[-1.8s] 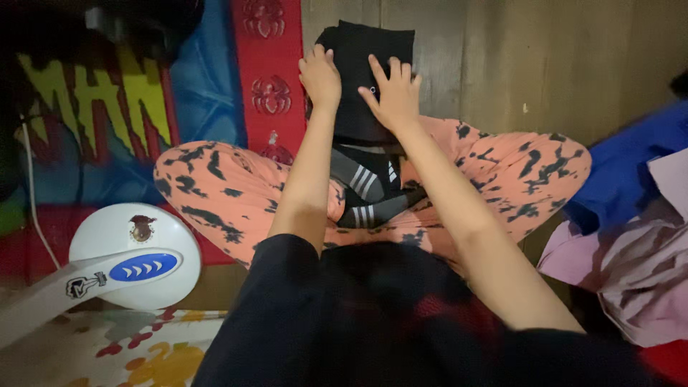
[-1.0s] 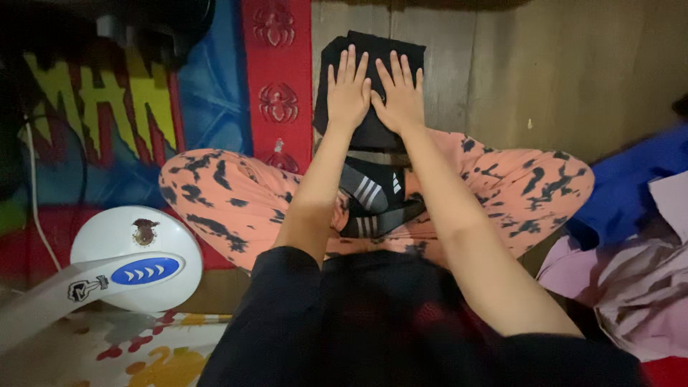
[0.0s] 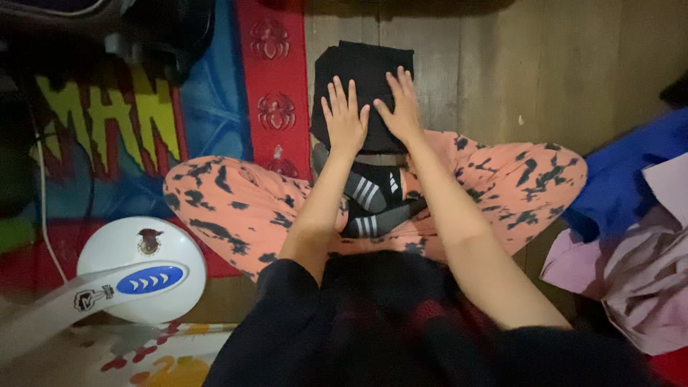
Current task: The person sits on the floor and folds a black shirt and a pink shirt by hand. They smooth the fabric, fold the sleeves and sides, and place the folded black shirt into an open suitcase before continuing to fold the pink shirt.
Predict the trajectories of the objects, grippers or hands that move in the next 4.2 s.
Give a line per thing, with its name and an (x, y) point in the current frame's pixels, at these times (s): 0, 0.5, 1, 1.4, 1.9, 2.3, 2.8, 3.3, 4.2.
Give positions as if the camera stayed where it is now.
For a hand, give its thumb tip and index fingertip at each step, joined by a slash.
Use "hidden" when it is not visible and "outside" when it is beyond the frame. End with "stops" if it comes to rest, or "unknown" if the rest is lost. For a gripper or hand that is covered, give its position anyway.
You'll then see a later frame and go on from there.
black collared shirt: (363, 97) (367, 103) (387, 82) (402, 54) (384, 97) stops
left hand: (367, 104)/(350, 79) (366, 110)/(349, 85) (352, 103)/(346, 88) (331, 100)/(350, 109) (337, 96)/(332, 98) (343, 103)/(332, 106) (345, 103)/(333, 102) (378, 135)/(377, 116) (376, 135)/(382, 110)
right hand: (378, 100)/(394, 72) (389, 106)/(394, 102) (402, 83)/(419, 55) (408, 79)/(404, 44) (390, 150)/(378, 127) (426, 120)/(441, 113) (427, 119)/(442, 113) (390, 135)/(398, 123) (390, 128)/(394, 121)

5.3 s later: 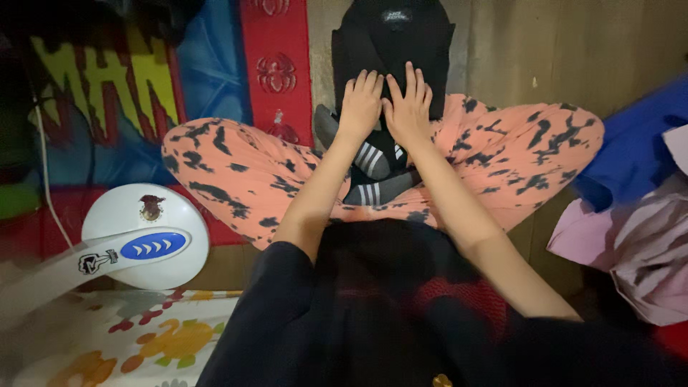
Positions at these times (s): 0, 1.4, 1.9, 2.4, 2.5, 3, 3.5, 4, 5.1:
left hand: (380, 98)/(379, 74) (382, 79)/(377, 68) (387, 75)/(378, 73) (387, 72)/(374, 69) (386, 73)/(374, 65) (385, 74)/(370, 61) (386, 75)/(372, 61) (385, 75)/(371, 64) (399, 85)/(396, 80)
right hand: (386, 101)/(391, 74) (393, 89)/(400, 71) (402, 74)/(402, 72) (400, 76)/(402, 74) (398, 76)/(400, 74) (396, 74)/(397, 72) (395, 76)/(396, 75) (399, 79)/(397, 81) (410, 83)/(407, 85)

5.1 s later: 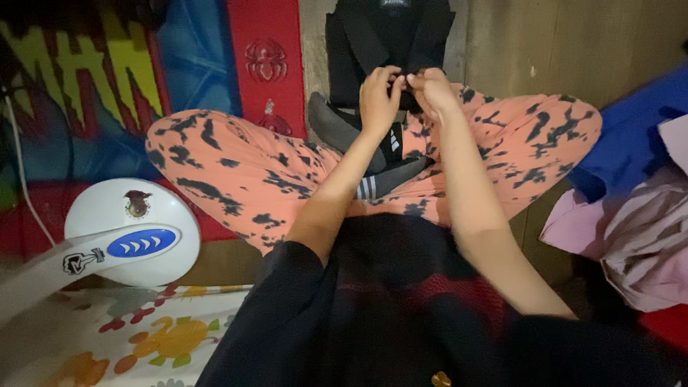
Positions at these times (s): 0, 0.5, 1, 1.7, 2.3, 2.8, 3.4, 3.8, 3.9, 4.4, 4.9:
left hand: (399, 78)/(396, 73) (398, 80)/(397, 75) (386, 67)/(380, 67) (384, 65)/(382, 67) stops
right hand: (410, 76)/(406, 77) (408, 68)/(414, 79) (400, 71)/(402, 82) (393, 67)/(397, 67) (391, 70)/(393, 69) (387, 69)/(400, 62) (385, 68)/(403, 73) (386, 68)/(402, 56) (386, 68)/(400, 57) (388, 69)/(410, 51) (388, 69)/(407, 56)

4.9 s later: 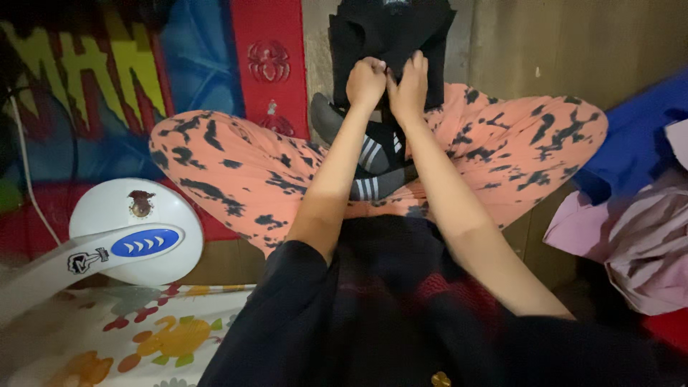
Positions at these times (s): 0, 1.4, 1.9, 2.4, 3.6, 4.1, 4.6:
left hand: (382, 63)/(380, 66) (381, 60)/(377, 62) (380, 73)/(374, 76) (372, 44)/(345, 31) (360, 67)/(345, 38) (357, 64)/(334, 58) (360, 70)/(341, 78)
right hand: (388, 70)/(407, 56) (392, 65)/(398, 62) (415, 56)/(422, 66) (420, 57)/(444, 41) (416, 41)/(436, 12) (395, 76)/(408, 48) (430, 76)/(450, 77)

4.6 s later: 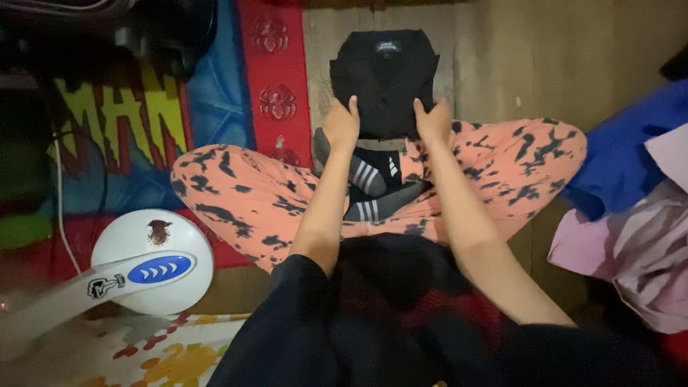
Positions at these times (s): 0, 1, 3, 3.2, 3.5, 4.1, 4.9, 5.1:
black collared shirt: (385, 85) (412, 28) hidden outside outside outside hidden hidden
left hand: (354, 98)/(337, 107) (368, 40)/(349, 36) unknown
right hand: (417, 102)/(436, 102) (449, 54)/(458, 41) unknown

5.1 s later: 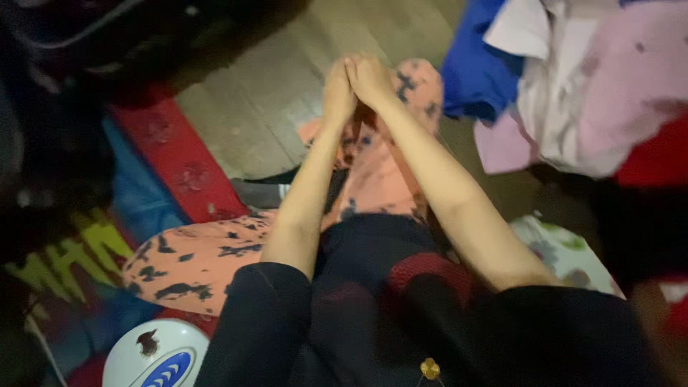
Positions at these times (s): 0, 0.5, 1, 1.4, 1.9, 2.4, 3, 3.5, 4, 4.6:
pink shirt: (636, 73) (636, 73) (640, 115) (643, 105) (532, 104) (443, 170) (224, 237) (270, 183) (270, 167) (248, 152)
left hand: (353, 71)/(352, 62) (458, 137)/(457, 121) (451, 164)/(451, 159) (454, 159)/(455, 151) (459, 94)/(417, 32) (374, 84)/(363, 56) (21, 269)/outside (218, 202)/(173, 187) (275, 189)/(248, 167) (274, 195)/(251, 173)
right hand: (349, 62)/(351, 63) (524, 99)/(526, 94) (588, 135)/(601, 129) (639, 83)/(632, 73) (548, 69)/(515, 42) (497, 127)/(448, 77) (377, 143)/(369, 135) (336, 103)/(331, 71) (345, 129)/(342, 114) (363, 47)/(363, 40)

